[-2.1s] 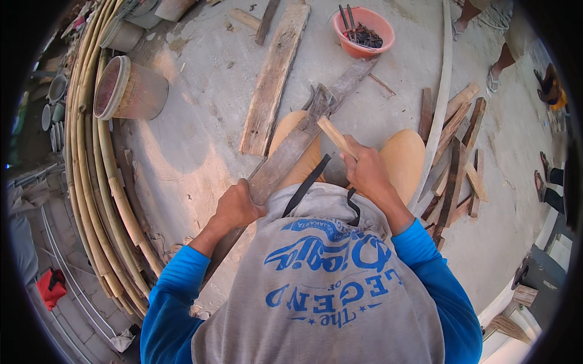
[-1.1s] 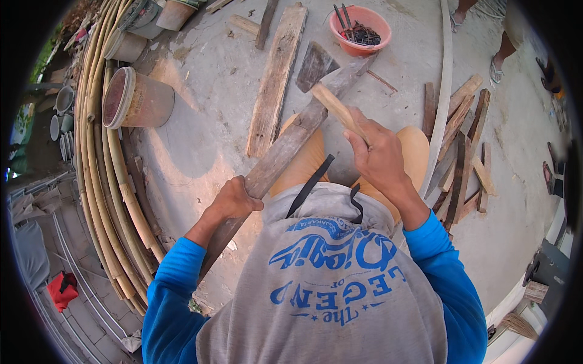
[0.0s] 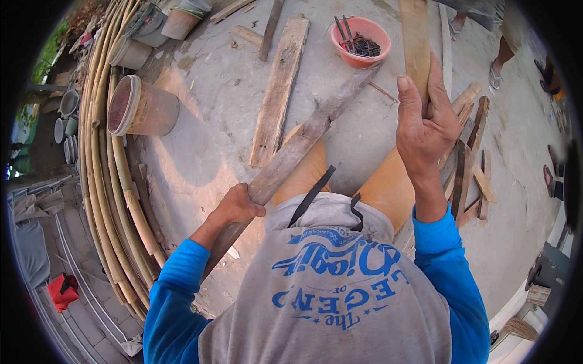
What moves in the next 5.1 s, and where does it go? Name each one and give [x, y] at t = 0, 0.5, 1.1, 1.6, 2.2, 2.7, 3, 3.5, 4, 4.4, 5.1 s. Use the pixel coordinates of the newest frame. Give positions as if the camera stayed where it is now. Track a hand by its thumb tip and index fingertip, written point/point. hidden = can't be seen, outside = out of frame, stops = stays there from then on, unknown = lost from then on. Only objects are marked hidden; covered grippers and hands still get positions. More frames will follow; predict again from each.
hatchet with wooden handle: [416, 41] [396, 54] [387, 100] [334, 133] [322, 139] [392, 101] [328, 84] [317, 149] [380, 93] [364, 79] [351, 108]
left hand: [262, 211]/[248, 198] [258, 211]/[258, 209] [246, 199]/[253, 209] [258, 211]/[245, 197] [264, 211]/[249, 197] [263, 210]/[249, 196] [265, 207]/[251, 194] [263, 207]/[249, 194] [267, 211]/[251, 198] [265, 212]/[250, 198] [255, 214]/[240, 201]
right hand: [389, 93]/[400, 64] [386, 86]/[391, 67] [387, 123]/[379, 127] [351, 166]/[355, 158] [336, 167]/[341, 163] [365, 124]/[374, 119] [355, 130]/[355, 121] [345, 166]/[345, 159] [363, 124]/[367, 129] [366, 111]/[371, 118] [345, 131]/[346, 140]

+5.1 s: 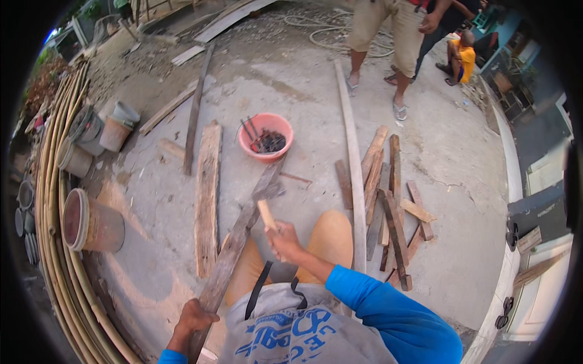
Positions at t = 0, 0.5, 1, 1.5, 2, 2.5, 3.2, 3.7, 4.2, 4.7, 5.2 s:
hatchet with wooden handle: [265, 210] [245, 248] [248, 242] [256, 217] [243, 228] [219, 240] [205, 198] [192, 179] [188, 177] [179, 187] [165, 195]
long dark wooden plank: [222, 268] [224, 264] [217, 279] [191, 280] [187, 273] [192, 279] [196, 285] [197, 283] [196, 284] [194, 286] [188, 285]
left hand: [215, 318]/[199, 310] [209, 310]/[205, 306] [210, 325]/[196, 315] [181, 304]/[182, 303] [184, 303]/[170, 291] [192, 307]/[179, 296] [197, 310]/[185, 301] [198, 308]/[186, 299] [198, 308]/[186, 298] [197, 307]/[185, 297] [192, 304]/[183, 295]
right hand: [266, 233]/[269, 239] [253, 248]/[256, 252] [257, 256]/[261, 260] [266, 235]/[259, 226] [263, 247]/[259, 230] [241, 254]/[235, 237] [228, 233]/[221, 206] [217, 219]/[207, 187] [214, 218]/[205, 186] [211, 221]/[197, 192] [199, 223]/[181, 198]

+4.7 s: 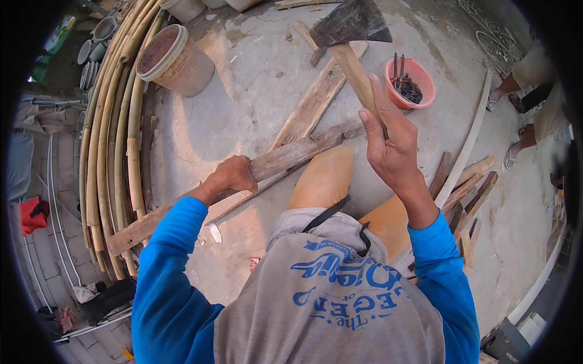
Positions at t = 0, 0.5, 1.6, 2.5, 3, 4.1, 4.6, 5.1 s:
hatchet with wooden handle: [351, 66] [290, 68] [90, 197] [380, 140] [396, 180] [370, 190] stops
long dark wooden plank: [262, 167] [259, 162] [248, 165] [256, 156] [275, 153] [290, 170] [293, 178] [289, 180]
left hand: [251, 188]/[244, 171] [250, 183]/[244, 169] [260, 177]/[255, 171] [256, 168]/[255, 166] [256, 167]/[251, 165] [258, 195]/[253, 177] [248, 206]/[249, 211] [256, 212]/[251, 200]
right hand: [360, 120]/[368, 84] [353, 113]/[354, 76] [371, 111]/[372, 68] [380, 158]/[382, 149] [385, 174]/[384, 181] [361, 186]/[363, 184] stops

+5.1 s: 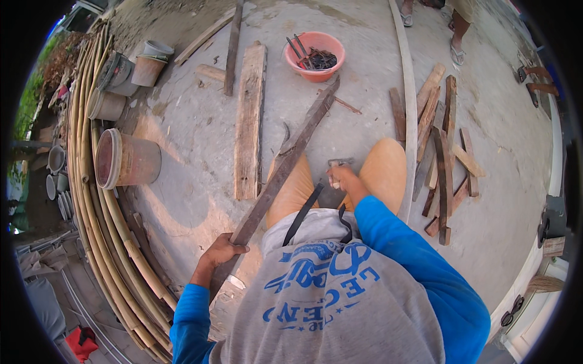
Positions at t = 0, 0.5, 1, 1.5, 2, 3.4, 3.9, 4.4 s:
hatchet with wooden handle: [335, 170] [336, 167] [343, 154] [336, 169] [340, 175] stops
long dark wooden plank: [260, 207] [265, 209] [263, 206] [260, 221] [209, 219] [218, 217] [211, 230] [181, 209]
left hand: [246, 250]/[239, 242] [245, 250]/[237, 241] [244, 248]/[240, 245] [253, 248]/[247, 244] [229, 224]/[226, 216] [233, 214]/[226, 204] [247, 218]/[244, 208] [234, 194]/[226, 184]
right hand: [327, 172]/[329, 171] [330, 171]/[332, 173] [336, 164]/[338, 166] [337, 157]/[347, 153] [316, 119]/[313, 125] [316, 112]/[308, 120] [276, 164]/[272, 132] [266, 167]/[253, 153]

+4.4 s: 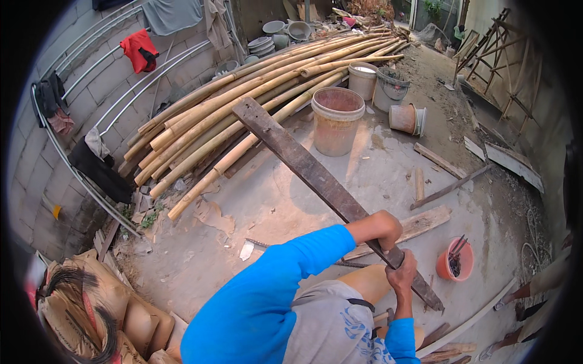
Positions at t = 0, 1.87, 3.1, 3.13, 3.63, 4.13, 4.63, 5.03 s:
long dark wooden plank: [342, 202] [439, 145] [361, 280] [361, 280] [359, 279] [361, 279] [343, 275] [328, 279]
left hand: [380, 252]/[381, 242] [469, 147]/[466, 127] [354, 285]/[358, 277] [355, 285]/[358, 277] [354, 283]/[358, 275] [359, 276]/[357, 273] [319, 267]/[319, 254] [287, 272]/[294, 265]
right hand: [390, 265]/[400, 253] [422, 302]/[421, 305] [370, 329]/[373, 331] [370, 328]/[374, 329] [367, 325]/[369, 327] [365, 324]/[369, 325] [382, 290]/[373, 297] [381, 284]/[378, 297]

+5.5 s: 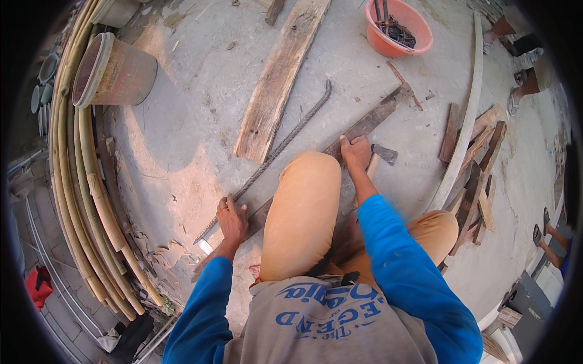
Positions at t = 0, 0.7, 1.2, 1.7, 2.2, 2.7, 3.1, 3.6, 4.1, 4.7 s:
long dark wooden plank: [296, 177] [324, 159] [314, 158] [310, 163] [307, 167] [310, 164] [322, 149] [322, 152] [326, 148] [321, 160]
rebar crowbar: [271, 159] [325, 150] [408, 169] [409, 155] [398, 121] [416, 145] [455, 164] [408, 122] [465, 151] [399, 142]
left hand: [246, 208]/[235, 198] [227, 215]/[220, 219] [206, 189]/[205, 192] [259, 163]/[223, 181] [331, 107]/[286, 129] [282, 153]/[254, 164] [265, 198]/[254, 202] [257, 141]/[236, 144] [274, 182]/[258, 198] [269, 199]/[258, 208]
right hand: [340, 138]/[352, 143] [337, 139]/[348, 144] [330, 134]/[347, 128] [330, 135]/[342, 136] [328, 135]/[340, 136] [326, 135]/[338, 137] [330, 138]/[343, 138] [328, 135]/[341, 139] [331, 138]/[344, 143] [335, 141]/[349, 145]

